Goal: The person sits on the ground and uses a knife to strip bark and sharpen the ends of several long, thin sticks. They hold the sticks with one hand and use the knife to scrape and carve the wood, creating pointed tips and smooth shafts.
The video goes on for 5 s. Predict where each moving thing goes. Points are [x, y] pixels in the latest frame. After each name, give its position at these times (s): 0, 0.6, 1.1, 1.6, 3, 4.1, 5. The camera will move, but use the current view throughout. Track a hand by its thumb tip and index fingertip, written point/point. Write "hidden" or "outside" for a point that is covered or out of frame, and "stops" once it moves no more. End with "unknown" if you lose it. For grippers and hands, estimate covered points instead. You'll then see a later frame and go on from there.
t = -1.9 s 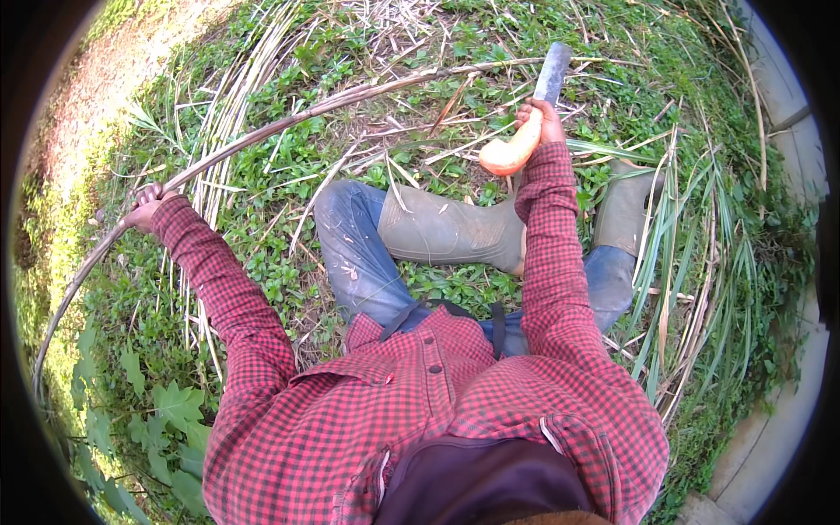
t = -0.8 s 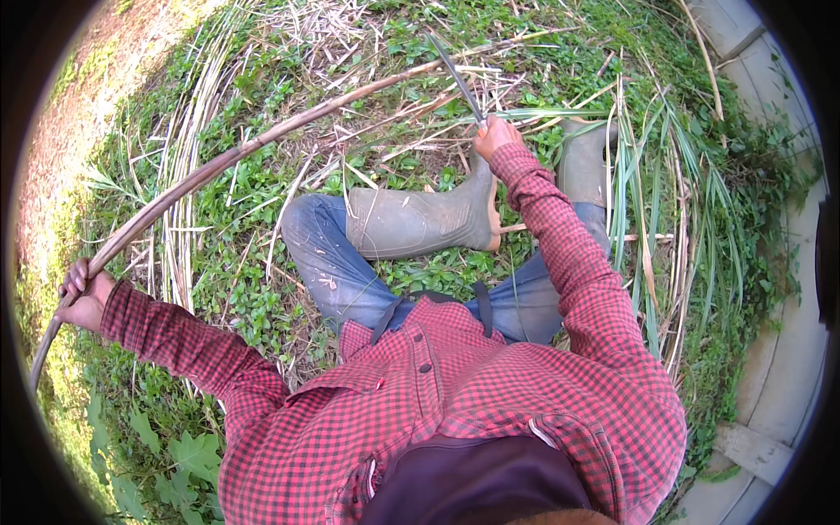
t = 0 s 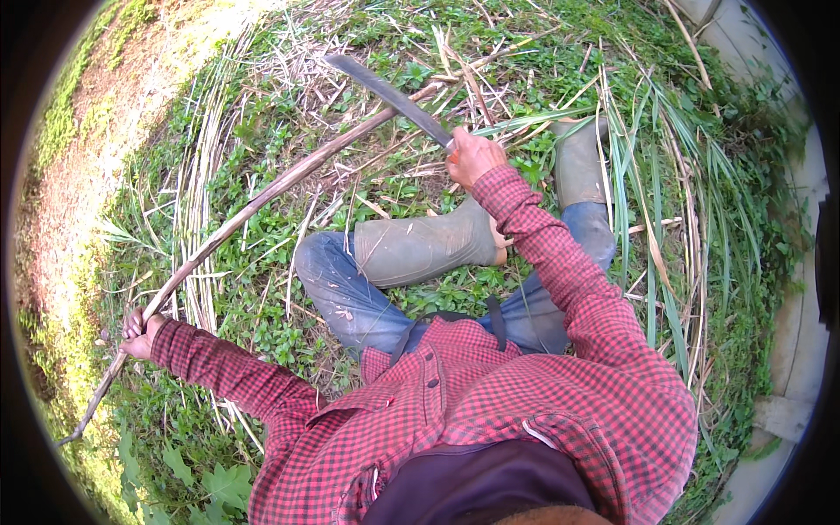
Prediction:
long thin brown stick: [247, 213] [240, 192] [214, 194] [233, 175] [247, 213] [258, 219] [260, 254]
machete with orange handle: [413, 113] [451, 105] [424, 101] [491, 62] [451, 81] [413, 126] [478, 99]
left hand: [117, 349]/[124, 337] [110, 325]/[121, 319] [123, 349]/[127, 339] [128, 352]/[137, 344] [159, 355]/[172, 338] [128, 322]/[148, 311] [105, 422]/[113, 403]
right hand: [453, 157]/[460, 142] [490, 139]/[497, 131] [473, 139]/[478, 126] [507, 104]/[515, 98] [477, 114]/[484, 109] [448, 152]/[450, 144] [506, 126]/[507, 120]

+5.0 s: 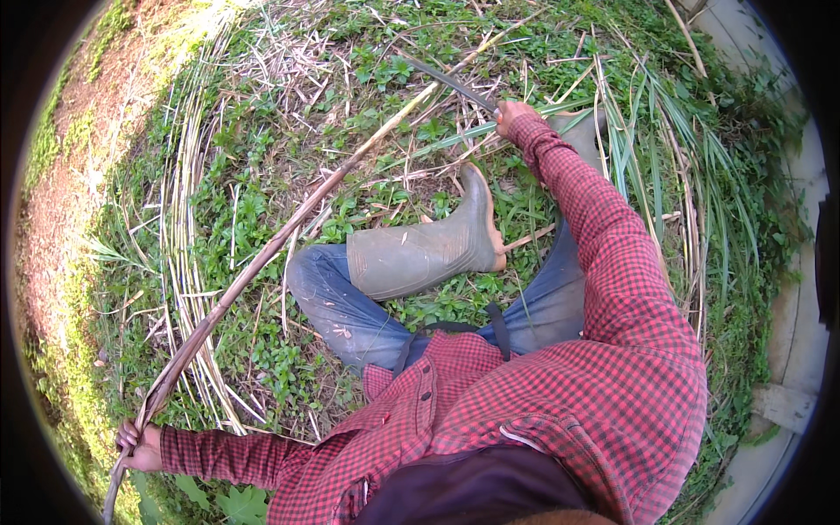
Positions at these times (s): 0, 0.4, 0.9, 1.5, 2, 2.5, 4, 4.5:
long thin brown stick: [249, 273] [251, 284] [227, 273] [223, 259] [222, 241] [261, 230] [196, 264] [196, 276]
machete with orange handle: [470, 94] [456, 112] [411, 156] [447, 139] [439, 154] [453, 171] [365, 179] [330, 181]
left hand: [118, 464]/[123, 445] [122, 457]/[118, 441] [96, 439]/[97, 426] [100, 415]/[104, 404] [156, 308]/[168, 291] [217, 239]/[246, 234] [163, 400]/[159, 354] [164, 396]/[167, 348]
right hand: [501, 123]/[502, 115] [496, 139]/[497, 130] [465, 186]/[467, 175] [485, 176]/[487, 165] [467, 196]/[474, 183] [495, 208]/[499, 195] [400, 224]/[422, 207] [365, 201]/[387, 182]

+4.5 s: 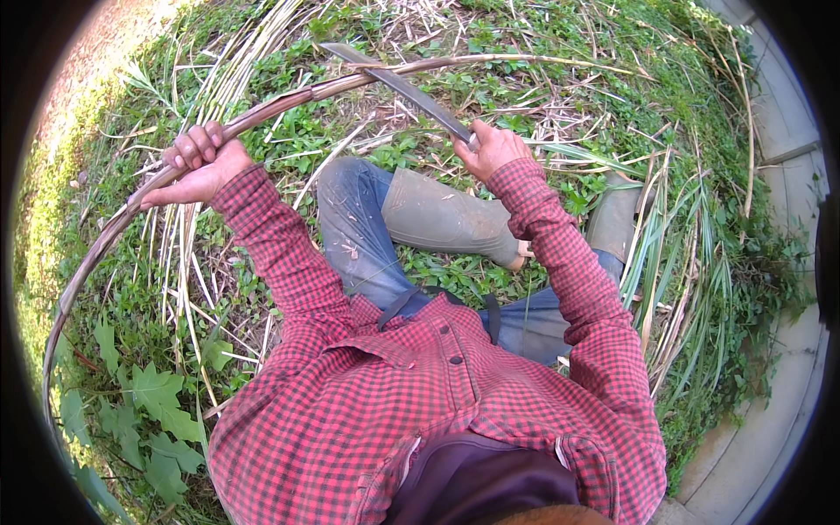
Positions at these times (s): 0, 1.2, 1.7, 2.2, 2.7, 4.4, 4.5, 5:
long thin brown stick: [256, 114] [294, 102] [306, 112] [311, 92] [315, 92] [312, 99] [290, 113] [230, 166]
machete with orange handle: [430, 108] [451, 115] [447, 138] [532, 139] [504, 124] [495, 161] [488, 171] [410, 190]
left hand: [142, 220]/[179, 169] [208, 131]/[250, 105] [210, 153]/[258, 119] [266, 95]/[298, 72] [263, 84]/[303, 78] [257, 82]/[277, 77] [264, 88]/[281, 84] [168, 205]/[179, 187]
right hand: [453, 141]/[477, 138] [469, 160]/[487, 164] [484, 179]/[498, 176] [535, 175]/[546, 178] [488, 171]/[503, 175] [518, 207]/[530, 205] [515, 221]/[526, 214] [457, 230]/[470, 214]

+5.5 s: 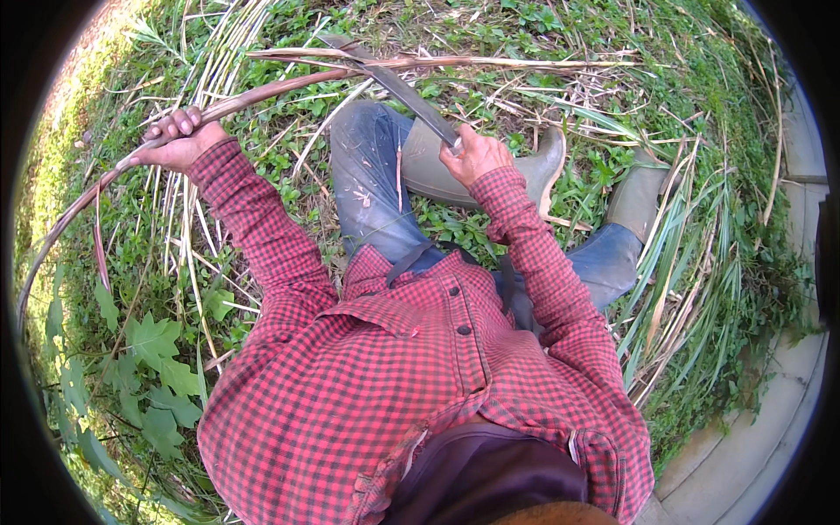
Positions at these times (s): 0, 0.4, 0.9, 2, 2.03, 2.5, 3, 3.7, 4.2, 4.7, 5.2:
long thin brown stick: [256, 94] [272, 90] [292, 90] [239, 28] [235, 31] [258, 18] outside [273, 16] outside [371, 3] [373, 37]
machete with orange handle: [420, 108] [513, 95] [566, 99] outside outside [522, 16] [643, 21] [530, 31] [548, 91] [635, 96] [654, 124]
left hand: [127, 172]/[157, 135] [127, 175]/[160, 134] [137, 183]/[161, 147] [95, 203]/[116, 151] [94, 207]/[114, 156] [88, 232]/[103, 187] [89, 214]/[109, 163] [85, 166]/[113, 125] [77, 154]/[113, 105] [93, 135]/[128, 95] [111, 125]/[142, 102]
right hand: [442, 148]/[462, 141] [518, 135]/[533, 135] [571, 143]/[584, 144] [479, 56]/[511, 44] [470, 58]/[505, 44] [562, 75]/[584, 72] [651, 63]/[663, 74] [588, 117]/[612, 117] [597, 184]/[624, 174] [634, 149]/[646, 151] [647, 150]/[654, 160]

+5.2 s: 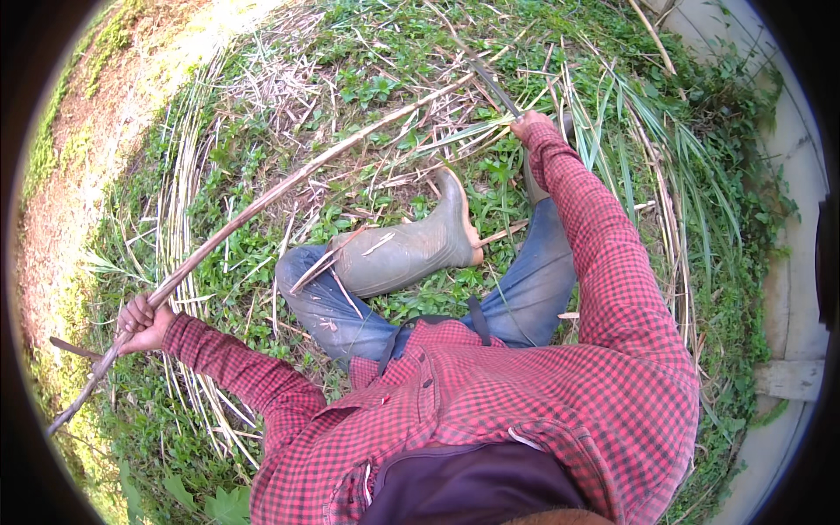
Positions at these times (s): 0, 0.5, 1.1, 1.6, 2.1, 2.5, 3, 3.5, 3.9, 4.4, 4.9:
long thin brown stick: [256, 207] [262, 208] [240, 225] [246, 246] [271, 233] [265, 218] [247, 212] [243, 244] [225, 214] [242, 210] [227, 254]
machete with orange handle: [501, 97] [480, 83] [405, 107] [420, 81] [491, 109] [460, 119] [398, 88] [346, 74] [264, 94] [461, 146] [397, 178]
left hand: [116, 354]/[130, 331] [141, 379]/[147, 354] [164, 430]/[167, 411] [168, 441]/[169, 419] [139, 359]/[150, 342] [125, 365]/[136, 361] [130, 424]/[139, 424] [135, 430]/[142, 428] [143, 456]/[149, 453] [180, 242]/[188, 236] [171, 317]/[178, 302]
right hand: [513, 123]/[526, 124] [495, 114]/[506, 106] [435, 129]/[446, 119] [452, 101]/[460, 91] [480, 123]/[485, 133] [458, 147]/[464, 151] [412, 131]/[423, 131] [361, 116]/[385, 113] [286, 135]/[296, 124] [449, 169]/[455, 173] [413, 216]/[432, 202]

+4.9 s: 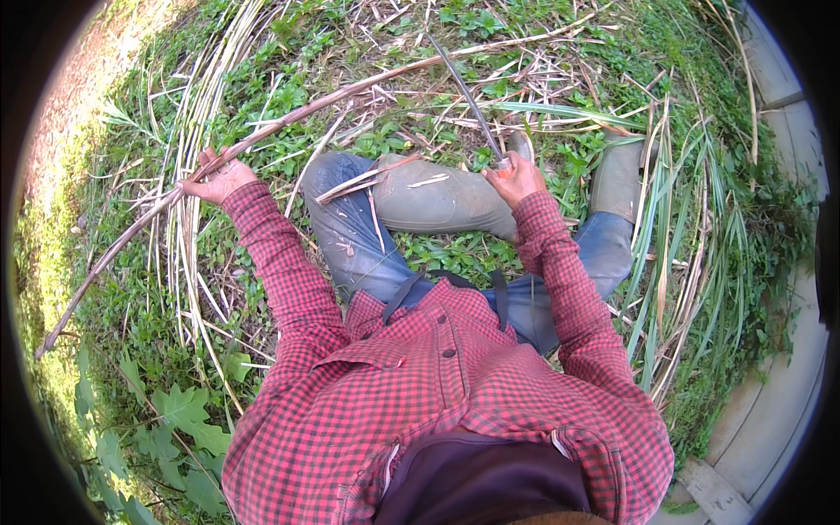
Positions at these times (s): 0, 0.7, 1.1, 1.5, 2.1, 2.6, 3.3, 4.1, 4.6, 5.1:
long thin brown stick: [262, 133] [230, 157] [258, 133] [244, 139] [252, 147] [244, 170] [233, 177] [245, 176] [253, 176] [252, 174]
machete with orange handle: [483, 125] [355, 139] [391, 121] [413, 114] [423, 132] [487, 100] [389, 108] [521, 66] [523, 130] [536, 134]
left hand: [175, 189]/[188, 171] [131, 250]/[149, 209] [129, 230]/[155, 188] [130, 238]/[151, 193] [134, 257]/[149, 211] [153, 234]/[167, 213] [137, 295]/[161, 252] [129, 353]/[141, 315] [123, 336]/[133, 303] [119, 332]/[128, 299]
right hand: [484, 171]/[507, 164] [384, 171]/[409, 164] [421, 158]/[446, 152] [440, 154]/[464, 150] [458, 167]/[479, 156] [500, 127]/[520, 131] [414, 122]/[449, 111] [539, 83]/[560, 80] [525, 146]/[544, 152] [707, 519]/[730, 510]

